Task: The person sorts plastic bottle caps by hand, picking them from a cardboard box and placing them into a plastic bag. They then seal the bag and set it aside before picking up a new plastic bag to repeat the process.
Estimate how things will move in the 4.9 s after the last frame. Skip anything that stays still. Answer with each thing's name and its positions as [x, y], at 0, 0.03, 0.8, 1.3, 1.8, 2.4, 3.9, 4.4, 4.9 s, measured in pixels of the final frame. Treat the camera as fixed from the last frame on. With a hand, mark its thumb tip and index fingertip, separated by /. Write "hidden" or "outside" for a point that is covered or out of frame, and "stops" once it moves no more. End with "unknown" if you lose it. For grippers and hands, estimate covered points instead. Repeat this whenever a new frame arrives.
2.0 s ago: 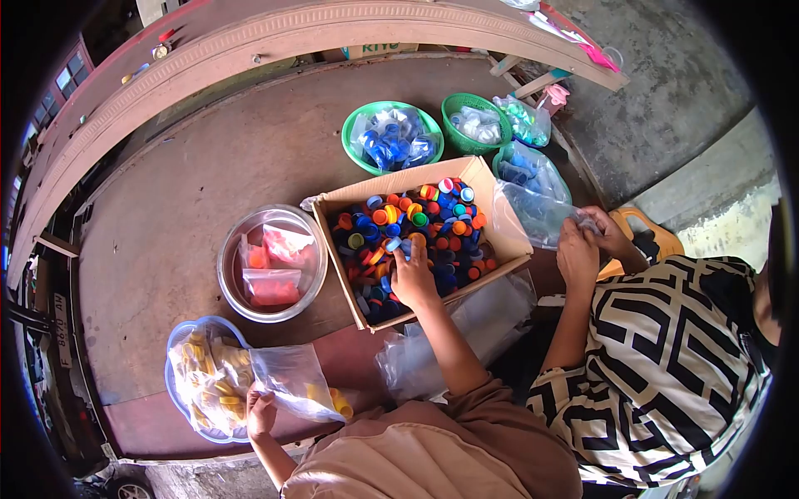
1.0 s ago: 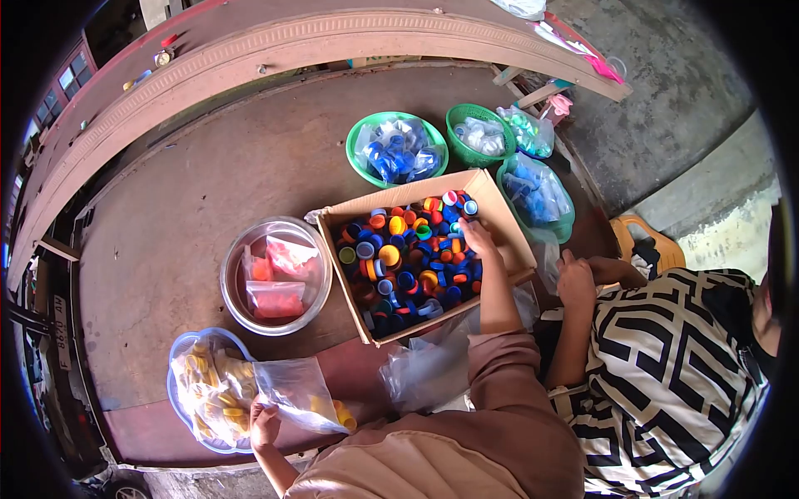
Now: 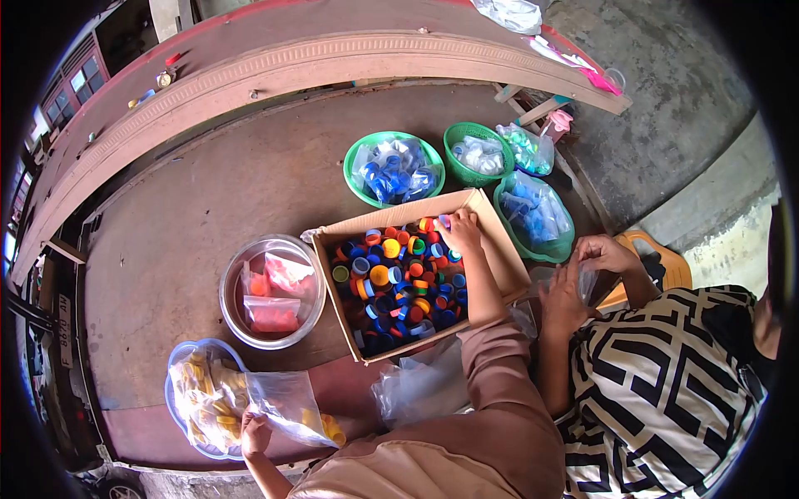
clear plastic bag with yellow caps: [292, 408] [292, 408] [292, 409] [292, 408] [292, 409] [291, 411] [309, 432] [288, 418] [287, 413]
left hand: [261, 418]/[264, 405] [261, 419]/[264, 405] [260, 418]/[262, 403] [262, 418]/[263, 404] [263, 419]/[266, 404] [267, 419]/[271, 405] [262, 430]/[264, 431] [242, 419]/[232, 418] [257, 414]/[246, 404]
right hand: [435, 222]/[448, 218] [434, 223]/[447, 220] [347, 290]/[347, 262] [425, 267]/[433, 250] [342, 281]/[339, 259] [397, 276]/[405, 254] [332, 394]/[327, 391] [327, 379]/[330, 367] [322, 380]/[314, 370]

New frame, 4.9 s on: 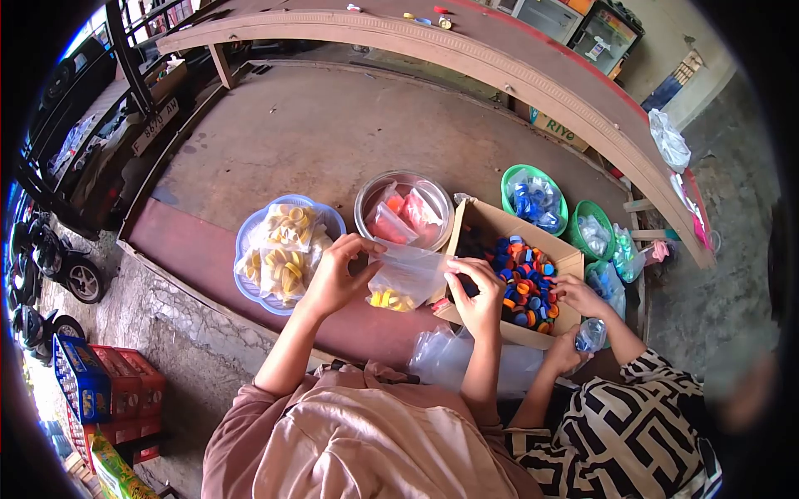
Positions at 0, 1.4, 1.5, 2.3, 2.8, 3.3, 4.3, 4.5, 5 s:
left hand: [379, 266]/[379, 252] [373, 250]/[369, 246] [374, 249]/[368, 245] [382, 249]/[378, 237] [382, 248]/[377, 240] [387, 264]/[391, 253] [386, 264]/[389, 256] [383, 265]/[385, 260] [385, 276]/[387, 270]
right hand: [450, 274]/[454, 263] [446, 267]/[459, 247] [447, 268]/[459, 247] [450, 265]/[457, 256] [453, 267]/[455, 264] [445, 275]/[447, 267] [442, 281]/[443, 268] [440, 282]/[440, 269] [437, 294]/[438, 279]

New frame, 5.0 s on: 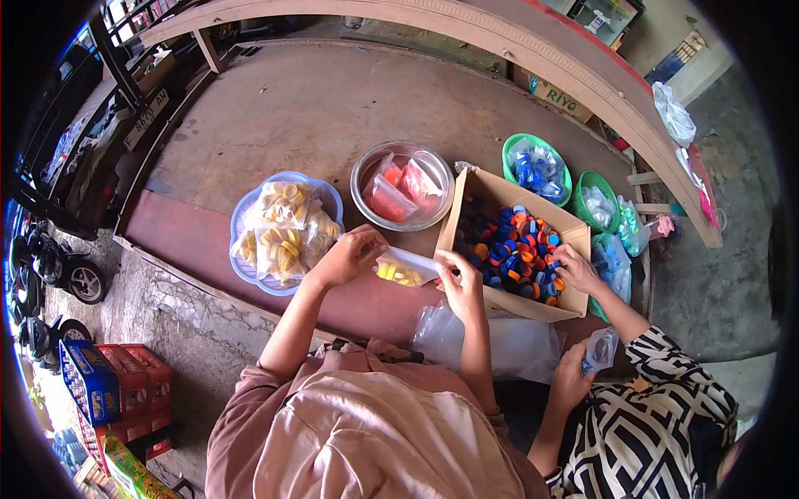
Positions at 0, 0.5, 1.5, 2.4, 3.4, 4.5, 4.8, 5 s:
clear plastic bag with yellow caps: [404, 268] [394, 292] [395, 302] [394, 302] [389, 300] [398, 277] stops
left hand: [384, 250]/[386, 243] [372, 311]/[375, 294] [368, 317]/[369, 312] [373, 318]/[367, 312] [389, 321]/[390, 305] [397, 290]/[398, 267] stops
right hand: [439, 268]/[439, 252] [420, 316]/[422, 309] [423, 325]/[421, 323] [411, 318]/[412, 318] [395, 317]/[399, 302] [405, 281]/[424, 260] [388, 289]/[404, 267] [387, 290]/[404, 269]

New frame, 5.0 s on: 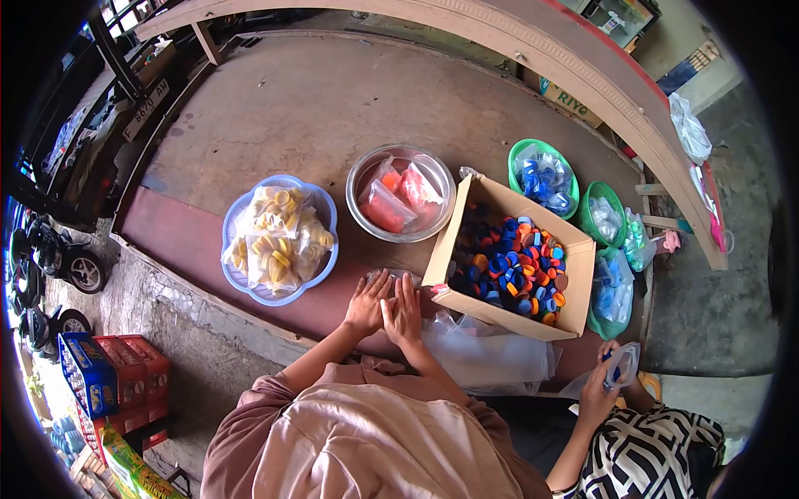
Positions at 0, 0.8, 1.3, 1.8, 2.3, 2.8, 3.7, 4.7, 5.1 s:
clear plastic bag with yellow caps: [392, 289] [391, 299] [390, 307] [391, 325] [392, 338] [390, 349] [387, 340] stops
left hand: [393, 302]/[390, 279] [393, 303]/[389, 273] [375, 293]/[357, 264] [366, 315]/[355, 279] [359, 331]/[354, 326] [358, 341]/[358, 334] [360, 337]/[349, 324] [358, 347]/[355, 330] [360, 339]/[362, 328]
right hand: [381, 302]/[400, 280] [385, 300]/[399, 281] [404, 301]/[431, 284] [426, 329]/[447, 303] [431, 348]/[430, 340] [424, 357]/[425, 351] [428, 352]/[431, 345] [414, 361]/[420, 346] [416, 352]/[417, 344]

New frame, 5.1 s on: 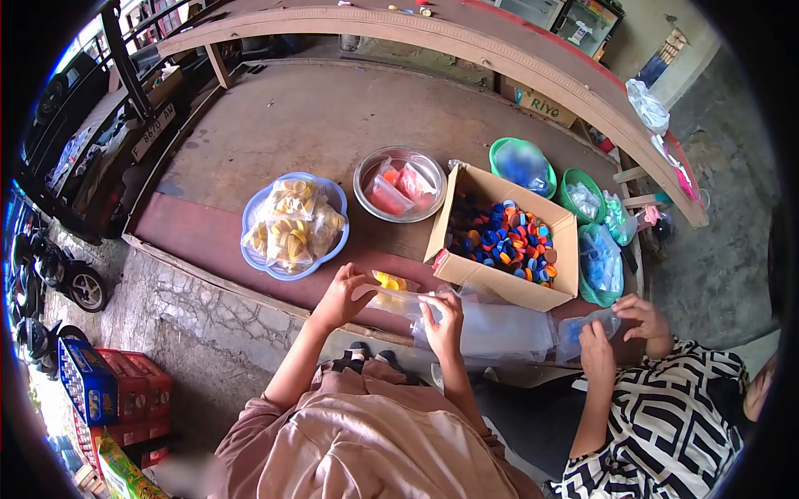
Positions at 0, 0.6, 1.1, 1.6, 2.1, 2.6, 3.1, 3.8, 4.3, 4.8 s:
left hand: [373, 293]/[374, 281] [368, 288]/[369, 282] [370, 295]/[371, 279] [370, 291]/[368, 285] [371, 302]/[372, 291] [368, 295]/[370, 288] [369, 301]/[370, 297] [375, 291]/[378, 281] [366, 299]/[367, 293] [367, 321]/[373, 307]
right hand: [424, 305]/[425, 295] [423, 302]/[427, 291] [421, 306]/[424, 292] [417, 301]/[420, 289] [418, 312]/[419, 300] [426, 305]/[426, 299] [418, 313]/[418, 303] [422, 296]/[421, 284] [411, 306]/[408, 302] [408, 313]/[409, 306]

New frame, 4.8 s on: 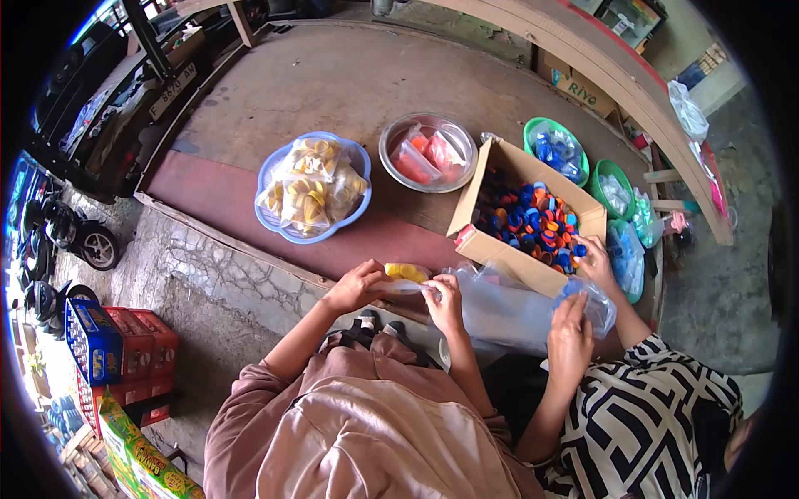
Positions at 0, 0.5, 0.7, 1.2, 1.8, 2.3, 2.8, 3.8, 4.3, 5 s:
clear plastic bag with yellow caps: [404, 277] [384, 263] [320, 203] [306, 189] stops
empty clear plastic bag: hidden hidden hidden hidden [474, 295] [466, 299] [469, 303] [437, 237] [427, 219] [421, 223]
left hand: [382, 293]/[389, 279] [357, 228]/[366, 240] [282, 196]/[276, 186] [337, 189]/[327, 164] [398, 249]/[394, 213] [433, 304]/[434, 295] [295, 450]/[357, 425] [440, 258]/[421, 234] [402, 202]/[407, 208] [398, 197]/[408, 198]
right hand: [425, 289]/[427, 281] [407, 237]/[403, 241] [353, 182]/[349, 184] [349, 200]/[351, 183] [486, 285]/[501, 282] [457, 314]/[474, 309] [486, 304]/[488, 309] [424, 243]/[439, 230] [441, 223]/[451, 231] [441, 210]/[426, 213]

